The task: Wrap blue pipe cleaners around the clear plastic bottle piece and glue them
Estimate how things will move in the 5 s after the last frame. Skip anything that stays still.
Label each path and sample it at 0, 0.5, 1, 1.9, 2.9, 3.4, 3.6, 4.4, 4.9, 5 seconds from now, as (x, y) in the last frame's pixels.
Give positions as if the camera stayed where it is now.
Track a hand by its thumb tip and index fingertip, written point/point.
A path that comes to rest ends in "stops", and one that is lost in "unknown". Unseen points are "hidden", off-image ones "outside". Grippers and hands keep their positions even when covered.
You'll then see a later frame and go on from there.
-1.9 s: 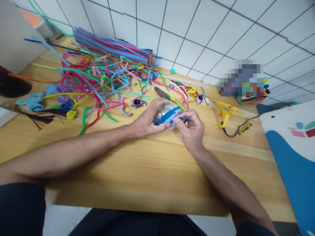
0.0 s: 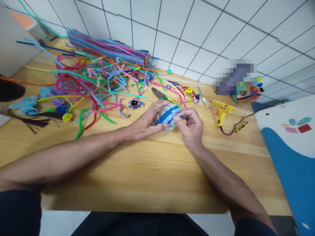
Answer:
left hand: (166, 129)/(171, 104) (169, 124)/(171, 105) (168, 125)/(170, 106) (168, 125)/(168, 107) (167, 122)/(166, 106) (166, 123)/(167, 107) (167, 124)/(169, 108) (167, 123)/(169, 108) (168, 126)/(171, 109) (168, 126)/(171, 110)
right hand: (174, 116)/(176, 117) (174, 117)/(177, 115) (175, 117)/(177, 118) (173, 120)/(175, 121) (173, 121)/(175, 119) (172, 122)/(172, 121) (173, 122)/(171, 123) (174, 120)/(174, 119) stops

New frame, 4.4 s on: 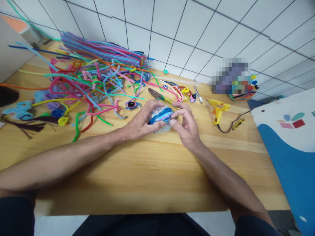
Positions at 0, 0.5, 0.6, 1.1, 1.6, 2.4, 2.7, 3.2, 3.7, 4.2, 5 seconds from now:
clear plastic piece wrapped with blue and purple pipe cleaners: (161, 118) (161, 118) (161, 118) (161, 119) (163, 118) (161, 115) (163, 118) (164, 120) (164, 119) (164, 119) (168, 118)
left hand: (164, 124)/(166, 108) (165, 126)/(167, 109) (165, 126)/(168, 110) (164, 129)/(167, 109) (167, 126)/(170, 107) (163, 121)/(164, 103) (164, 126)/(166, 107) (165, 126)/(168, 108) (166, 125)/(168, 107) (164, 123)/(169, 105) (167, 131)/(169, 103)
right hand: (171, 120)/(171, 119) (169, 120)/(171, 118) (169, 121)/(171, 119) (170, 120)/(172, 118) (169, 121)/(172, 118) (212, 98)/(203, 100) (195, 106)/(197, 108) (208, 115)/(211, 115) (177, 131)/(183, 122) (183, 133)/(187, 122) (178, 126)/(183, 108)

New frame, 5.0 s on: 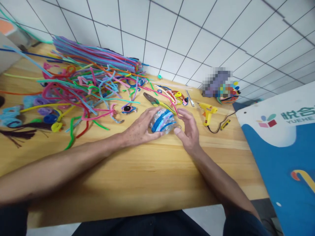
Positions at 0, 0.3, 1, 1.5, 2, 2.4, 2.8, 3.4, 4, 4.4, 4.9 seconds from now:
right hand: (173, 129)/(177, 112) (169, 127)/(170, 123) (168, 126)/(169, 125) (171, 124)/(172, 124) (171, 124)/(173, 124) (171, 124)/(173, 125) (173, 123)/(174, 123) (173, 120)/(174, 121) (173, 119)/(174, 121) (173, 119)/(173, 120) (171, 125)/(173, 123)

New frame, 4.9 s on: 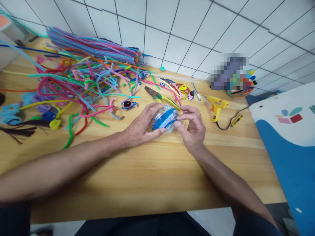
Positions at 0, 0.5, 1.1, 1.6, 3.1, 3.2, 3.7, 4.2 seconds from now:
short blue pipe cleaner: (172, 122) (178, 123) (179, 125) (179, 125) (180, 122) (180, 122) (179, 123) (178, 124)
right hand: (175, 121)/(176, 119) (170, 125)/(171, 122) stops

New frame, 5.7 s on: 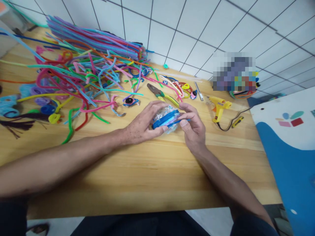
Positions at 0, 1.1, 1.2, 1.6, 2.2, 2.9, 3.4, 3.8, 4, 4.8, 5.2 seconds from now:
left hand: (166, 130)/(172, 107) (165, 130)/(171, 106) (165, 130)/(171, 106) (165, 129)/(170, 106) (166, 127)/(169, 103) (166, 128)/(167, 103) stops
right hand: (180, 121)/(176, 120) (177, 120)/(178, 119) (177, 120)/(177, 119) (175, 121)/(178, 118) (174, 122)/(178, 112) (175, 121)/(176, 110) (173, 123)/(175, 111) stops

